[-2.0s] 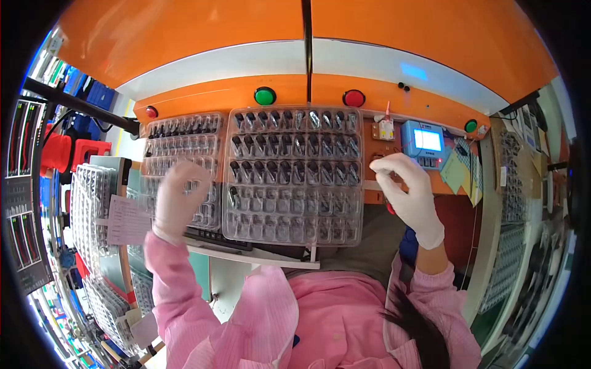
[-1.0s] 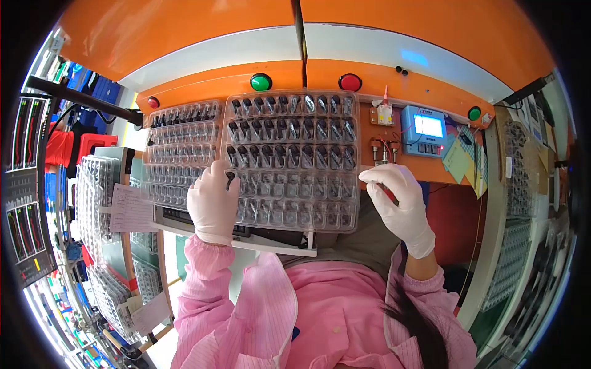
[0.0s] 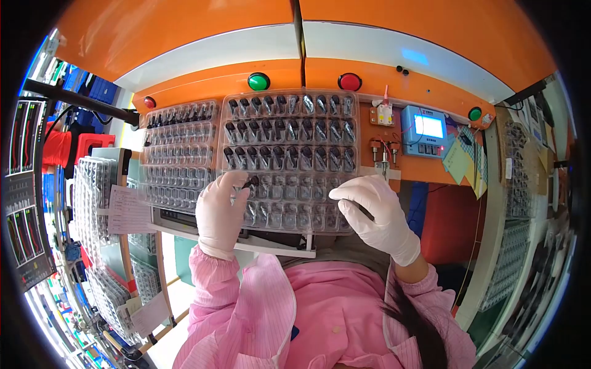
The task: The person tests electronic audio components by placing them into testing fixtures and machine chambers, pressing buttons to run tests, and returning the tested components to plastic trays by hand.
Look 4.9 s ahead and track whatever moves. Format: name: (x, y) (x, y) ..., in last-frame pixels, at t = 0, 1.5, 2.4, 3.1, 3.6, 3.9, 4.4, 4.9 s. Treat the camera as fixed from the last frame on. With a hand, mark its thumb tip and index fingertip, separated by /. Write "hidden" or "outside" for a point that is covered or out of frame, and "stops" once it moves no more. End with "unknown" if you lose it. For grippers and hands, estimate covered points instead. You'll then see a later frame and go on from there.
black earbud: (250, 183) (387, 113) stops
red-handled toggle clamp lever: (388, 195) (388, 195) (389, 164) (390, 185) (389, 176) (388, 169) (389, 191) (389, 194)
left hand: (246, 192)/(243, 178) (328, 175)/(335, 167) (352, 159)/(351, 147) (351, 163)/(353, 150) (353, 166)/(355, 150) (353, 161)/(361, 150) (350, 164)/(354, 154) (351, 170)/(351, 153)
right hand: (344, 204)/(337, 195) (399, 197)/(401, 183) (393, 168)/(394, 162) (396, 186)/(400, 182) (394, 178)/(396, 173) (392, 168)/(395, 163) (394, 192)/(397, 188) (396, 195)/(397, 193)

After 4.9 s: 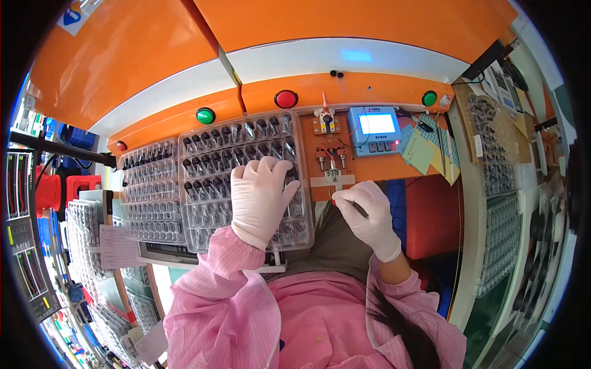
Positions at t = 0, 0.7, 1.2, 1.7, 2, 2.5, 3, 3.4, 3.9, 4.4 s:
black earbud: (291, 174) (292, 175) (290, 193) (280, 215) (275, 210) (273, 210) (284, 216) (242, 196) (267, 165) (320, 115)
left hand: (292, 185)/(288, 169) (292, 184)/(290, 168) (290, 204)/(288, 183) (282, 225)/(273, 205) (275, 218)/(268, 198) (275, 219)/(268, 200) (279, 222)/(278, 208) (244, 196)/(236, 185) (269, 172)/(268, 158) (321, 120)/(318, 113)
right hand: (341, 201)/(340, 199) (339, 198)/(338, 196) (339, 201)/(337, 198) (295, 231)/(303, 232) (291, 233)/(301, 233) (288, 227)/(300, 228) (283, 228)/(293, 221) (337, 203)/(343, 197) (336, 197)/(343, 192) (335, 120)/(341, 112)

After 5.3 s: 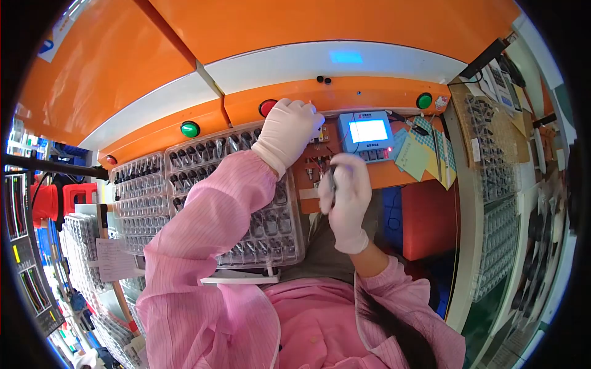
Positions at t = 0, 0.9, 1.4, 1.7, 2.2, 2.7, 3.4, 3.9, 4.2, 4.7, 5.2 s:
black earbud: (331, 177) (335, 198) (336, 185) (336, 177) (337, 162) (343, 187) (336, 154) (333, 187) (133, 96) (134, 29) (151, 35)
black earbud: hidden hidden hidden hidden hidden hidden hidden (275, 104) (107, 74) hidden hidden
right hand: (330, 170)/(326, 166) (340, 194)/(340, 182) (340, 154)/(337, 143) (338, 153)/(333, 149) (334, 159)/(330, 157) (353, 178)/(337, 176) (346, 151)/(335, 149) (333, 183)/(333, 163) (128, 98)/(127, 90) (130, 28)/(135, 26) (146, 27)/(151, 30)

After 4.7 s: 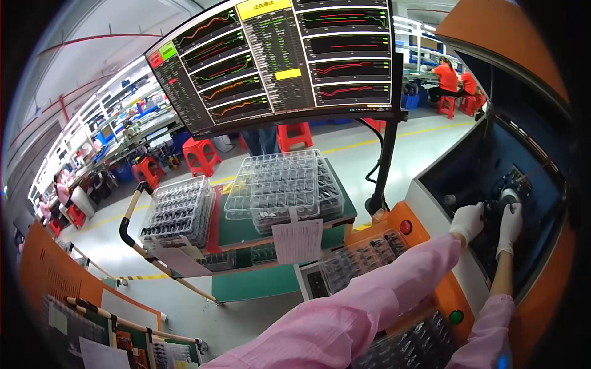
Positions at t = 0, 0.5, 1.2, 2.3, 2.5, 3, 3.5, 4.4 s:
black earbud: (511, 207) (512, 235) hidden hidden hidden hidden hidden hidden
left hand: (479, 217)/(478, 213) (479, 217)/(479, 213) (483, 222)/(480, 214) (480, 214)/(478, 205) (490, 205)/(489, 203) (505, 193)/(506, 190) (492, 202)/(492, 197) (490, 201)/(489, 194)
right hand: (512, 203)/(512, 205) (517, 228)/(515, 233) (514, 227)/(513, 235) (517, 228)/(517, 237) (530, 231)/(523, 237) (533, 229)/(526, 230) (530, 229)/(523, 229) (529, 233)/(522, 231)

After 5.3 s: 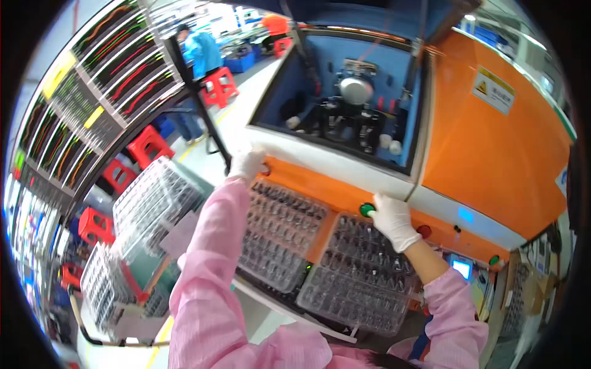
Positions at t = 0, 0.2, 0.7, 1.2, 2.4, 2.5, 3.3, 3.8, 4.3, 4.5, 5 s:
black earbud: hidden hidden hidden hidden (391, 281) (391, 281) (399, 282) (411, 302) (430, 289) (443, 258) (440, 258)
left hand: (264, 167)/(262, 162) (297, 169)/(295, 168) (381, 241)/(380, 232) (254, 207)/(252, 204) (276, 210)/(284, 188) (271, 201)/(273, 179) (393, 287)/(398, 281) (410, 302)/(416, 293) (412, 296)/(418, 288) (394, 288)/(402, 279) (391, 285)/(395, 277)
right hand: (370, 210)/(380, 206) (371, 200)/(374, 201) (403, 223)/(386, 221) (467, 278)/(457, 275) (470, 298)/(464, 295) (471, 299)/(465, 296) (405, 285)/(410, 283) (420, 303)/(418, 301) (436, 285)/(438, 279) (444, 258)/(449, 255) (442, 276)/(448, 269)

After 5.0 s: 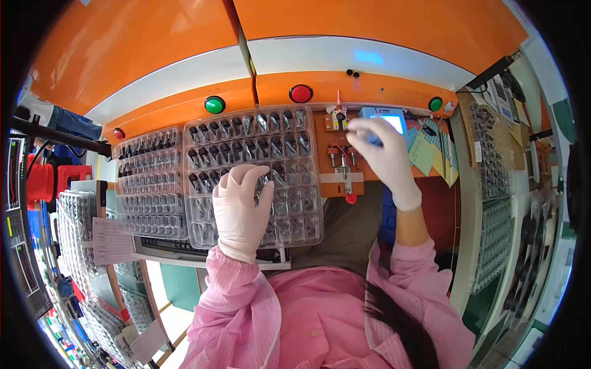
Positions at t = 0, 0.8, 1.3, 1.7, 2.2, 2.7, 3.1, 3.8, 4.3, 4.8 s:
black earbud: (279, 173) (277, 169) (261, 182) (255, 182) (255, 183) (267, 189) (299, 202) (300, 198) stops
red-handled toggle clamp lever: (351, 198) (342, 169) (351, 186) (350, 175) (350, 178) (350, 182) hidden hidden hidden hidden
left hand: (269, 185)/(266, 173) (282, 173)/(277, 163) (258, 173)/(267, 165) (253, 183)/(266, 167) (257, 185)/(269, 165) (269, 192)/(272, 172) (309, 204)/(305, 184) (300, 200)/(306, 183) (304, 202)/(308, 183) (306, 200)/(308, 183)
right hand: (348, 144)/(353, 131) (347, 167)/(348, 162) (352, 189)/(354, 184) (349, 179)/(353, 175) (350, 179)/(353, 173) (351, 185)/(354, 179) (326, 213)/(332, 206) (325, 212)/(331, 212) (318, 206)/(325, 208) (318, 204)/(324, 206)

